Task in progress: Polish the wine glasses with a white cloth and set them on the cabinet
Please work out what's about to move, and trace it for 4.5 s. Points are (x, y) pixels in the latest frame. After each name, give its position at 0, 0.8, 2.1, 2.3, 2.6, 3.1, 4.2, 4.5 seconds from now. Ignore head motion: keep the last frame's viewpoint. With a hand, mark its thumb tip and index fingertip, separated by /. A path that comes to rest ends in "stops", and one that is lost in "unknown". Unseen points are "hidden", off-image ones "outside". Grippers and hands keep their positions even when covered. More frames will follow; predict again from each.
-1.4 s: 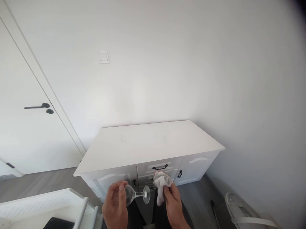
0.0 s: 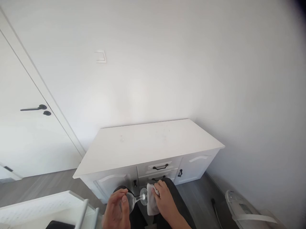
clear wine glass: (132, 200) (137, 208) (141, 202) (141, 204) (140, 199) (141, 197) (159, 137) (158, 135)
white cloth: (152, 200) (151, 209) (157, 214) (155, 213) (153, 212) (148, 214) (156, 149) (157, 146)
left hand: (124, 195)/(125, 195) (135, 199)/(136, 201) (136, 186)/(139, 191) (146, 198)/(147, 198) (136, 182)/(139, 189) (141, 189)/(143, 191) (139, 191)/(141, 193) (137, 192)/(139, 196)
right hand: (154, 188)/(156, 195) (150, 213)/(146, 200) (155, 203)/(156, 198) unknown

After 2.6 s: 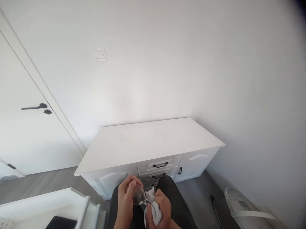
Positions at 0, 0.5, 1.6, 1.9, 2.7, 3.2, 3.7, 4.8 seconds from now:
clear wine glass: (139, 197) (140, 195) (158, 136) (158, 133) (159, 136) stops
clear wine glass: (122, 137) (122, 137) (122, 137) (122, 137) (122, 137) (131, 141) (144, 182) (155, 176)
white cloth: (153, 209) (147, 211) (156, 148) (157, 144) (157, 150) (157, 149) (152, 194) (171, 191)
left hand: (135, 180)/(139, 187) (140, 186)/(142, 188) (139, 188)/(141, 190) (136, 189)/(139, 193) (123, 137)/(119, 135) (136, 141)/(135, 143) (152, 185)/(150, 184) (159, 186)/(157, 172)
right hand: (149, 201)/(151, 205) (148, 185)/(149, 195) (156, 141)/(157, 143) (157, 138)/(158, 139) (157, 148)/(158, 146) (156, 146)/(157, 146) (158, 180)/(152, 185) (170, 181)/(165, 174)

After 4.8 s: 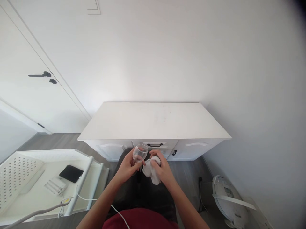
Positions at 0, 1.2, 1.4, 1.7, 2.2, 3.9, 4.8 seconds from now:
clear wine glass: (139, 155) (130, 175) (129, 178) (130, 188) (135, 181) (131, 194) (128, 184)
white cloth: (152, 169) (151, 161) (152, 167) (147, 178) (153, 173) hidden (146, 179)
right hand: (153, 161)/(150, 155) (155, 173)/(151, 164) (150, 175)/(151, 164) (143, 194)/(140, 168) (149, 179)/(158, 166) unknown

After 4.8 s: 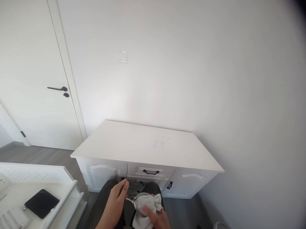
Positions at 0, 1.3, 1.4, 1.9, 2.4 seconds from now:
clear wine glass: (139, 202) (138, 201) (138, 201) (136, 196) (143, 198)
white cloth: (146, 209) (146, 207) (146, 203) (144, 204) (154, 196)
left hand: (128, 181)/(128, 190) (128, 183)/(128, 192) (129, 187)/(129, 194) (125, 177)/(125, 185) (137, 203)/(130, 214)
right hand: (146, 216)/(147, 203) (143, 216)/(143, 200) (145, 207)/(148, 190) (139, 218)/(139, 198) (152, 201)/(158, 179)

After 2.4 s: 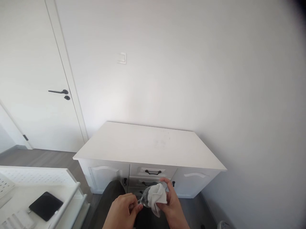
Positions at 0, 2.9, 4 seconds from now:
clear wine glass: (146, 198) (148, 191) (146, 186)
left hand: (140, 203)/(134, 214) (141, 200)/(135, 212) (147, 192)/(147, 201)

